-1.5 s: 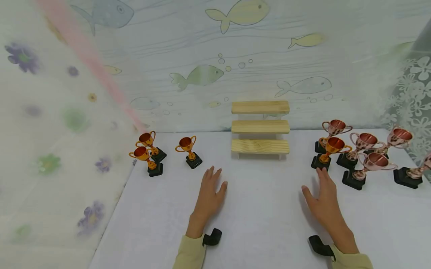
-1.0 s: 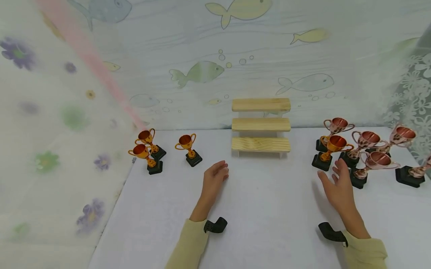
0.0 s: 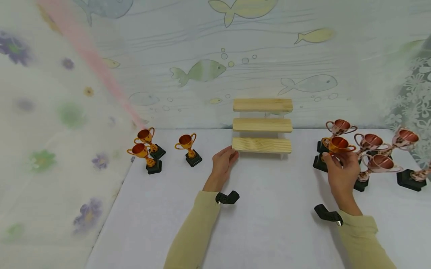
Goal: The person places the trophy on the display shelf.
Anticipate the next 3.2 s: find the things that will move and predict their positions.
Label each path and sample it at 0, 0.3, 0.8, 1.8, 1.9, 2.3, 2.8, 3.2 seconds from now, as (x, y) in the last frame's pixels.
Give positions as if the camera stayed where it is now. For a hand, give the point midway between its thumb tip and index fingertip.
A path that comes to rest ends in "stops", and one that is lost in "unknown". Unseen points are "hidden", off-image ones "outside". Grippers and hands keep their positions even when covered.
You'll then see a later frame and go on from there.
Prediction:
gold trophy with black base: (331, 152) (331, 152) (328, 152) (309, 141) (306, 139) (288, 127) (273, 106) (263, 94)
right hand: (329, 148) (330, 147) (328, 147) (310, 136) (305, 134) (287, 124) (273, 104) (262, 89)

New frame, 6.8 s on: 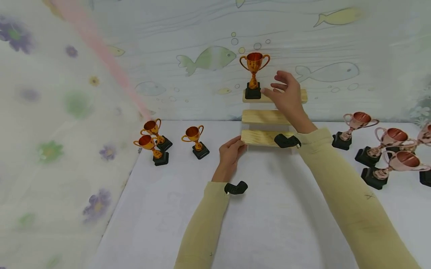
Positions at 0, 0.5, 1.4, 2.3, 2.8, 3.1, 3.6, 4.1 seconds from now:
right hand: (267, 80) (284, 91) (359, 122) (357, 120) (358, 119) (356, 116) stops

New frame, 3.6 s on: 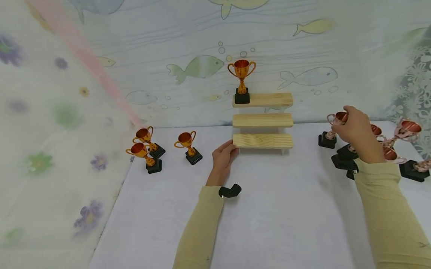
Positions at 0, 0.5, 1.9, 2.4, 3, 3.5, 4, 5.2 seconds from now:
rose-pink trophy with black base: (335, 129) (334, 128) (313, 129) (315, 127) (307, 118) (300, 113) (292, 103) (266, 81)
right hand: (339, 115) (338, 115) (313, 121) (314, 120) (306, 112) (300, 106) (291, 95) (264, 72)

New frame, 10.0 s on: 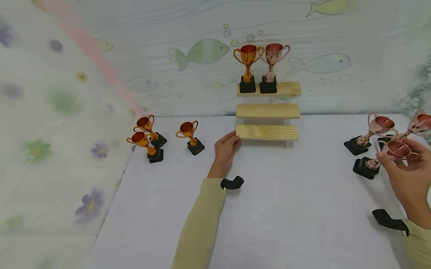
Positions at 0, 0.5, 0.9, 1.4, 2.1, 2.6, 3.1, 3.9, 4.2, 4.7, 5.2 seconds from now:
rose-pink trophy with black base: (382, 158) (381, 159) (382, 160) (378, 158) (348, 155) (329, 148) (322, 135) (317, 101) (315, 91) (310, 81) (303, 73)
right hand: (389, 145) (389, 148) (388, 150) (382, 150) (349, 148) (330, 141) (322, 127) (317, 91) (314, 80) (308, 69) (304, 61)

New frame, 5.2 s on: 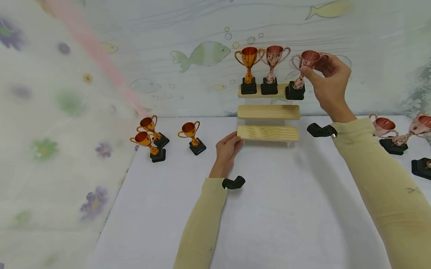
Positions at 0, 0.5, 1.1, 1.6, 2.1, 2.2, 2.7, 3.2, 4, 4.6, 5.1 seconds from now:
right hand: (304, 63) (300, 59) (300, 58) (300, 57) (299, 57) (299, 58) (299, 59) (297, 61) (336, 68) (386, 95) (393, 116)

